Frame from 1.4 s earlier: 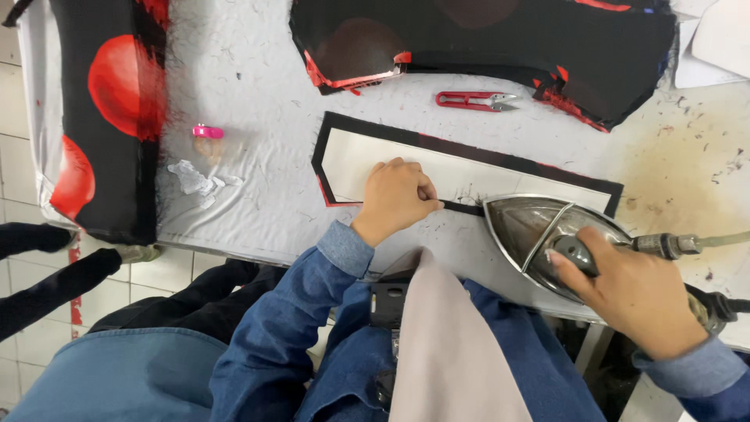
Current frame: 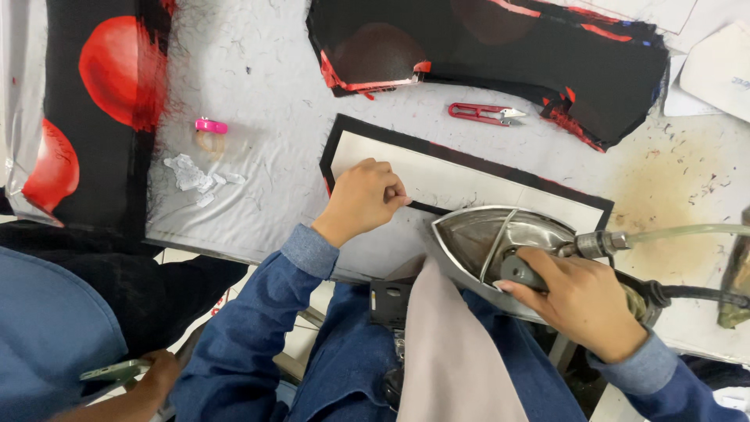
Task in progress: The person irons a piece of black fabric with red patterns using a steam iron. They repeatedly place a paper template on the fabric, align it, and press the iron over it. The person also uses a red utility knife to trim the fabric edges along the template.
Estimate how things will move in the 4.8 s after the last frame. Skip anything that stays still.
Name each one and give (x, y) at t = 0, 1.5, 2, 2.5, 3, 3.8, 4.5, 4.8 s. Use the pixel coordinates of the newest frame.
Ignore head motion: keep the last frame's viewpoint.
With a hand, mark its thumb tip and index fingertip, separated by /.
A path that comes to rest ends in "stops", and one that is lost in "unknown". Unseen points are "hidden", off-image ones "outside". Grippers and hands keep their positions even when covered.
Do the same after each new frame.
steam iron: (516, 256) (663, 240) (686, 221) stops
white paper template: (459, 188) (493, 196) (525, 217) (368, 340) stops
black fabric piece with red circles: (469, 161) (464, 155) (469, 150) (464, 179) (507, 84) (514, 39) stops
left hand: (402, 200)/(397, 198) (394, 187)/(380, 152) (339, 191)/(328, 167) (333, 169)/(317, 145) (372, 46)/(354, 53) (387, 263)/(377, 251) (188, 213)/(210, 233) (141, 211)/(137, 193)
right hand: (507, 284)/(525, 259) (748, 215)/outside (497, 199)/(524, 181) (567, 245)/(570, 215) (676, 148)/(699, 151) (389, 251)/(403, 292) (188, 146)/(194, 133) (192, 132)/(206, 123)

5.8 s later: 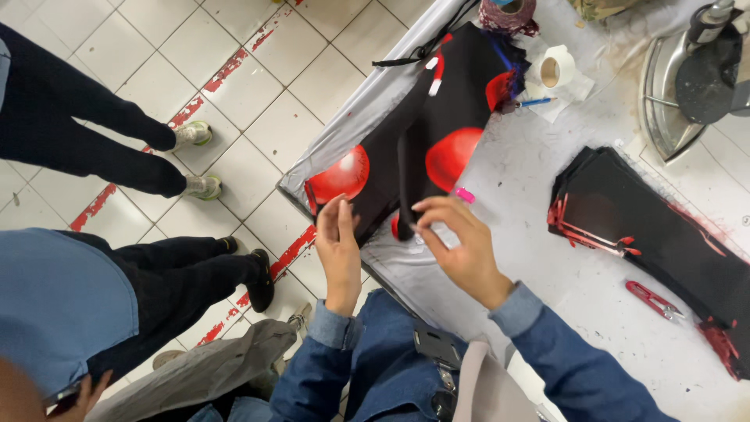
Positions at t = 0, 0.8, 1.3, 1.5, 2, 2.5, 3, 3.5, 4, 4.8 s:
black fabric piece with red circles: (443, 147) (496, 339) (520, 336) (497, 302) (507, 308) (522, 359) (522, 369) (528, 373) (520, 371) (468, 340)
small white sticker: (435, 87) (534, 326) (540, 314) (533, 313) (543, 337) (549, 346) (539, 348) (537, 335) (529, 333) (479, 302)
left hand: (344, 203)/(342, 193) (521, 317)/(524, 325) (541, 320)/(545, 318) (541, 330)/(550, 323) (531, 340)/(547, 350) (548, 350)/(552, 347) (553, 363)/(554, 355) (546, 349)/(517, 362) (541, 351)/(520, 357) (476, 324)/(460, 335)
right hand: (415, 226)/(417, 225) (541, 338)/(538, 321) (575, 330)/(577, 325) (560, 335)/(564, 321) (573, 340)/(562, 348) (571, 371)/(562, 338) (579, 346)/(571, 336) (576, 355)/(573, 342) (566, 336)/(552, 341) (499, 307)/(494, 313)

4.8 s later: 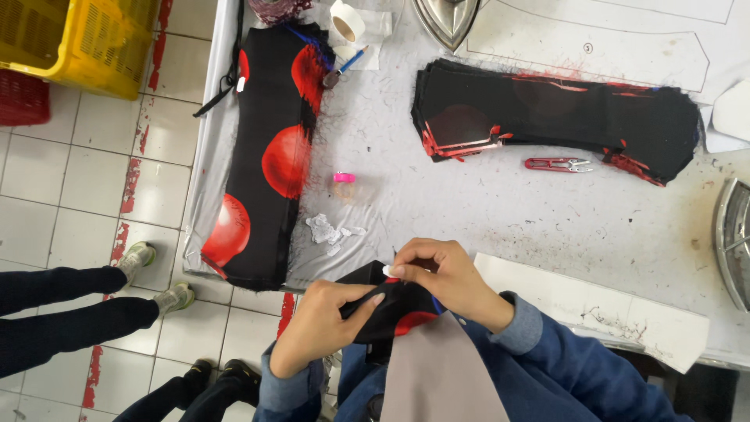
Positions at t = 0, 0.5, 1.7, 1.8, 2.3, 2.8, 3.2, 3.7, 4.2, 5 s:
black fabric piece with red circles: (393, 311) (284, 358) (599, 331) (596, 328) (564, 257) (578, 241) (579, 245) (564, 234) (559, 229) (567, 202)
small white sticker: (389, 271) (318, 225) hidden hidden hidden hidden hidden hidden hidden hidden
left hand: (378, 297)/(372, 315) (278, 336)/(281, 327) (512, 307)/(541, 305) (475, 299)/(518, 288) (540, 239)/(561, 229) (448, 237)/(483, 207) (445, 236)/(476, 220) (466, 192)/(446, 198) (449, 188)/(439, 198) (495, 247)/(484, 240)
right hand: (391, 269)/(391, 276) (329, 241)/(328, 246) (682, 345)/(653, 331) (713, 352)/(669, 328) (567, 295)/(581, 244) (681, 276)/(671, 253) (693, 303)/(682, 263) (678, 241)/(677, 260) (680, 239)/(679, 253) (661, 320)/(701, 315)

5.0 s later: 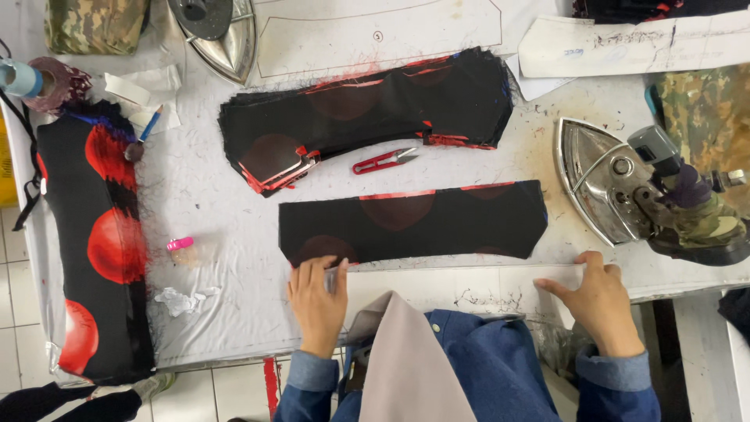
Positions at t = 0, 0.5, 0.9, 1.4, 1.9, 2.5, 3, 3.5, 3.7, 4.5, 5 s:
white paper template: (451, 291) (459, 287) (431, 247) (412, 221) (415, 222) (414, 225) (410, 223) (412, 220) (412, 224) stops
left hand: (345, 265)/(335, 261) (350, 280)/(336, 289) (303, 255)/(298, 256) (307, 220)/(293, 233) (402, 320)/(391, 324) (331, 252)/(323, 237) (335, 253)/(329, 240) (334, 253)/(327, 240) (333, 253)/(326, 240) (332, 255)/(324, 242) (278, 225)/(266, 224)
right hand: (539, 281)/(580, 262) (555, 292)/(593, 294) (550, 243)/(566, 224) (523, 206)/(536, 205) (519, 209)/(536, 203) (504, 246)/(510, 223) (512, 241)/(519, 221) (534, 250)/(541, 230) (513, 257)/(512, 234) (513, 258)/(506, 241) (512, 256)/(504, 243)

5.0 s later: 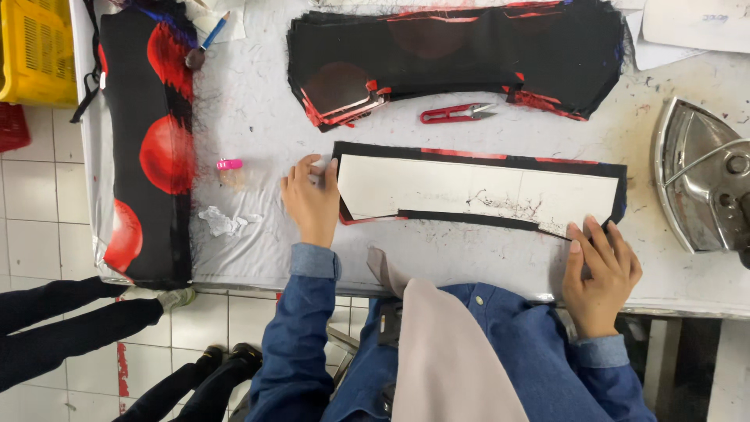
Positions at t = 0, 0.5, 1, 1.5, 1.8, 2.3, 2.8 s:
white paper template: (475, 191) (477, 191) (479, 188) (480, 187) (479, 186) (479, 185) (448, 186)
red thread snips: (457, 114) (457, 114) (457, 114) (457, 114) (457, 114) (457, 114) (478, 111)
left hand: (333, 164)/(321, 161) (338, 181)/(342, 171) (379, 198)/(371, 184) (380, 199)/(374, 186) (379, 197)/(373, 186) (380, 196)/(374, 184) (387, 192)/(380, 180)
right hand: (579, 243)/(572, 227) (576, 242)/(579, 221) (586, 239)/(590, 218) (588, 239)/(592, 217) (585, 240)/(591, 218) (574, 192)/(570, 182) (465, 124)/(470, 124)

